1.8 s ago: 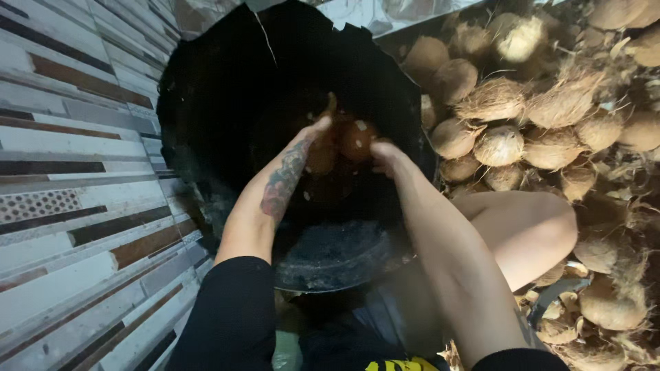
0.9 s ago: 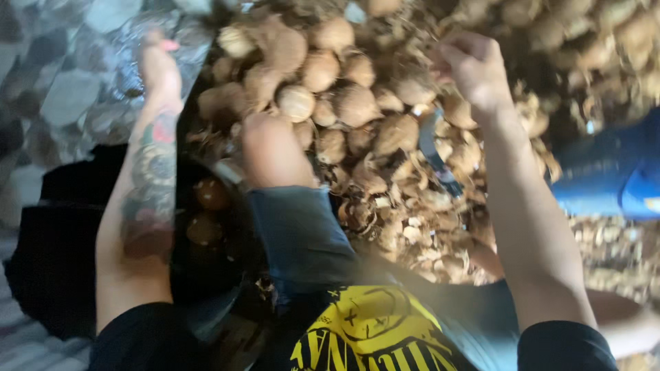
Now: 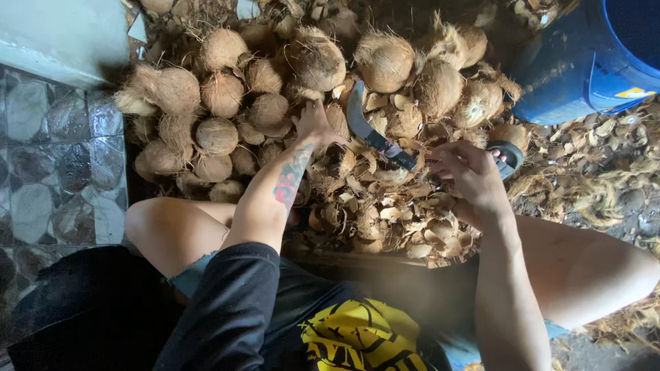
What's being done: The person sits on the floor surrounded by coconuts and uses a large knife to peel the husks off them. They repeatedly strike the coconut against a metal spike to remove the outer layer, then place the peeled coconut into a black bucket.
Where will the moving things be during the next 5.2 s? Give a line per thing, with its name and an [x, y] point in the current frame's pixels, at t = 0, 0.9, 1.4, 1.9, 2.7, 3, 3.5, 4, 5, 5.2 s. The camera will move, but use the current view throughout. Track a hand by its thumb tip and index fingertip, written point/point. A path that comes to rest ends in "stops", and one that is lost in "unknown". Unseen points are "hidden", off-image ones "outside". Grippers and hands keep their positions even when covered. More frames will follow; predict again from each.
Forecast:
brown coconut: [334, 124] [337, 145] [319, 176] [333, 182] [342, 179] [346, 183] [331, 198] [332, 201] [327, 203] [334, 222]
left hand: [348, 150]/[322, 111] [311, 138]/[303, 118] [307, 159]/[313, 154] [327, 192]/[323, 148] [350, 217]/[341, 155] [344, 219]/[336, 156] [343, 213]/[340, 181] [336, 225]/[342, 176] [316, 193]/[340, 167] [322, 202]/[351, 186]
right hand: [442, 154]/[433, 154] [345, 185]/[361, 133] [360, 185]/[363, 177] [363, 179]/[363, 175] [354, 187]/[365, 168] [391, 168]/[380, 168] [356, 220]/[359, 201] [382, 169]/[388, 162] [367, 190]/[362, 193] [344, 189]/[336, 189]

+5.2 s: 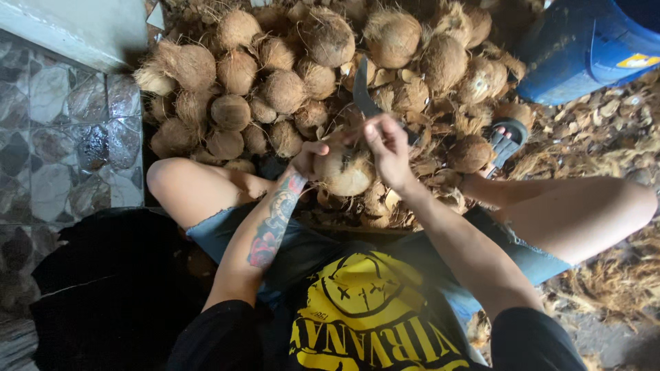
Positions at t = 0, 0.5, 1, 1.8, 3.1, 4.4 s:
brown coconut: [345, 165] [352, 171] [361, 154] [352, 156] [336, 134] [303, 129]
large curved knife: [368, 105] [368, 105] [368, 105] [368, 105] [368, 105] [386, 118]
tuft of coconut husk fiber: hidden [377, 176] [364, 180] hidden [472, 72] [411, 25]
left hand: [334, 145]/[361, 130] [343, 188]/[381, 154] [360, 186]/[377, 155] [342, 126]/[343, 136] [311, 116]/[330, 114] [261, 114]/[296, 105]
right hand: [354, 133]/[347, 135] [441, 106]/[404, 143] [434, 99]/[404, 131] [335, 133]/[346, 154] [490, 62]/[500, 64] [380, 183]/[379, 184]

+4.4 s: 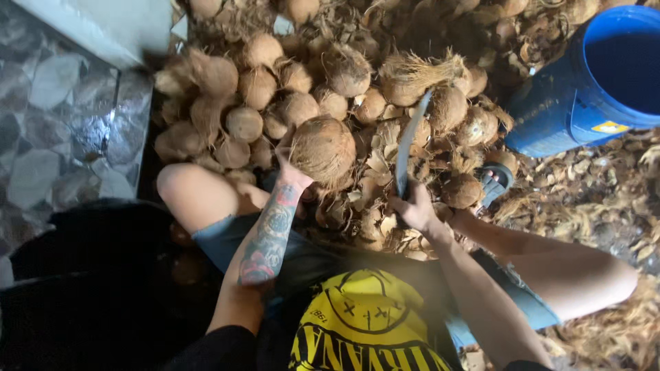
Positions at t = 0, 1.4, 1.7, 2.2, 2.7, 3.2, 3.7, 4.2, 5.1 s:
brown coconut: [323, 148] [331, 164] [333, 168] [331, 171] [337, 170] [331, 171] [335, 174] [337, 168] [338, 169]
large curved knife: [406, 147] [440, 237] [377, 208] [359, 200] [368, 190] [439, 229] [456, 179] [405, 191] [372, 199]
left hand: [288, 130]/[319, 126] [312, 146]/[331, 149] [311, 145]/[325, 148] [318, 153]/[330, 154] [322, 150]/[331, 159] [310, 151]/[322, 150] [319, 149]/[327, 162] [315, 149]/[334, 160] [324, 151]/[332, 156]
right hand: [389, 206]/[389, 207] [381, 251]/[377, 244] [375, 240]/[375, 245] [368, 249]/[374, 259] [371, 238]/[377, 246] [368, 237]/[370, 234] [392, 241]/[401, 240] [389, 238]/[390, 246] [363, 236]/[376, 260]

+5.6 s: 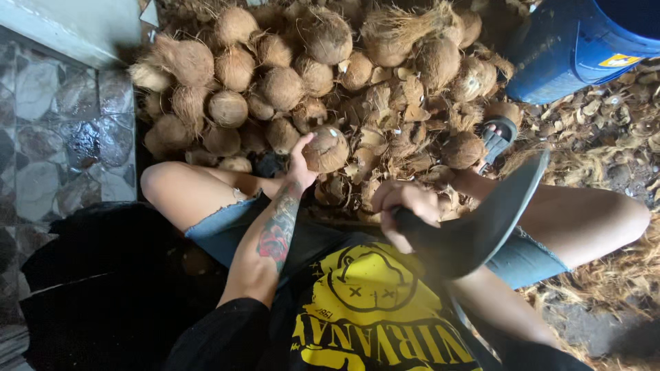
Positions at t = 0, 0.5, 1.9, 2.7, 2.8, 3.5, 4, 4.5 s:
brown coconut: [326, 149] [323, 148] [319, 139] [327, 147] [327, 144] [325, 142] [327, 139] [319, 137]
large curved knife: [485, 227] [394, 167] [364, 175] [515, 211] [395, 206] [385, 165] [363, 165] [355, 162]
left hand: [314, 133]/[320, 135] [299, 129]/[324, 129] [301, 116]/[321, 120] [313, 126]/[328, 130] [315, 125]/[327, 126] [309, 126]/[320, 122] [306, 121]/[327, 122] [299, 122]/[321, 123]
right hand: [378, 222]/[383, 222] [379, 207]/[384, 219] [370, 235]/[376, 235] [383, 212]/[389, 212] [360, 224]/[371, 204] [364, 262]/[368, 265] [375, 221]/[381, 228] [373, 217]/[373, 217]

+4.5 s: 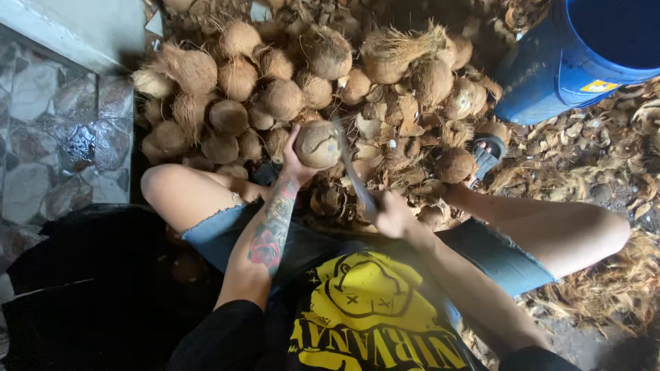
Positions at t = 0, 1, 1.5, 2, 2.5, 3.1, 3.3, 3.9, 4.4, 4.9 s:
brown coconut: [318, 144] [323, 159] [327, 156] [317, 151] [331, 161] [328, 154] [325, 156] [321, 154] [329, 164] [322, 140]
large curved knife: [352, 170] [461, 203] [375, 161] [440, 263] [440, 174] [423, 160] [402, 218] [429, 238] [438, 191] [402, 163]
left hand: [299, 129]/[320, 131] [306, 139]/[322, 142] [308, 133]/[330, 135] [298, 137]/[313, 139] [318, 142]/[332, 147] [317, 137]/[326, 142] [316, 139]/[327, 139] [309, 136]/[317, 138] [322, 139]/[333, 148] [304, 122]/[314, 128]
right hand: [368, 224]/[367, 224] [382, 219]/[386, 225] [378, 217]/[387, 220] [380, 237]/[376, 224] [384, 202]/[386, 205] [386, 205]/[386, 209] [365, 234]/[364, 216] [371, 235]/[369, 221] [382, 209]/[385, 212] [385, 190]/[382, 197]

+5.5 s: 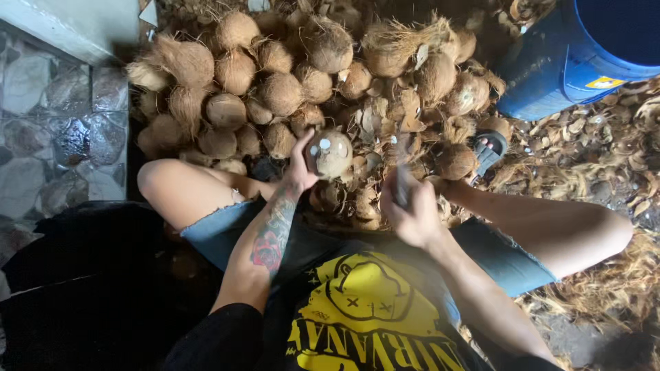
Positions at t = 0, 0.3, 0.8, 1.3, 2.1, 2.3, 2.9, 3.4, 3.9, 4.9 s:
large curved knife: [402, 175] [354, 176] [496, 194] [354, 167] [388, 169] [490, 215] [446, 204] [382, 150] [382, 147] [351, 209]
left hand: [313, 131]/[329, 136] [309, 134]/[323, 143] [320, 139]/[331, 147] [302, 129]/[319, 130] [309, 130]/[324, 130] [311, 138]/[319, 140] [300, 130]/[313, 133] [303, 123]/[322, 127] [295, 119]/[317, 117] [327, 142]/[322, 160]
right hand: [384, 198]/[382, 203] [357, 219]/[369, 210] [392, 232]/[398, 235] [367, 219]/[369, 227] [384, 204]/[384, 209] [383, 228]/[392, 225] [384, 218]/[385, 214] [372, 207]/[373, 205] [378, 203]/[385, 209] [376, 225]/[376, 214]

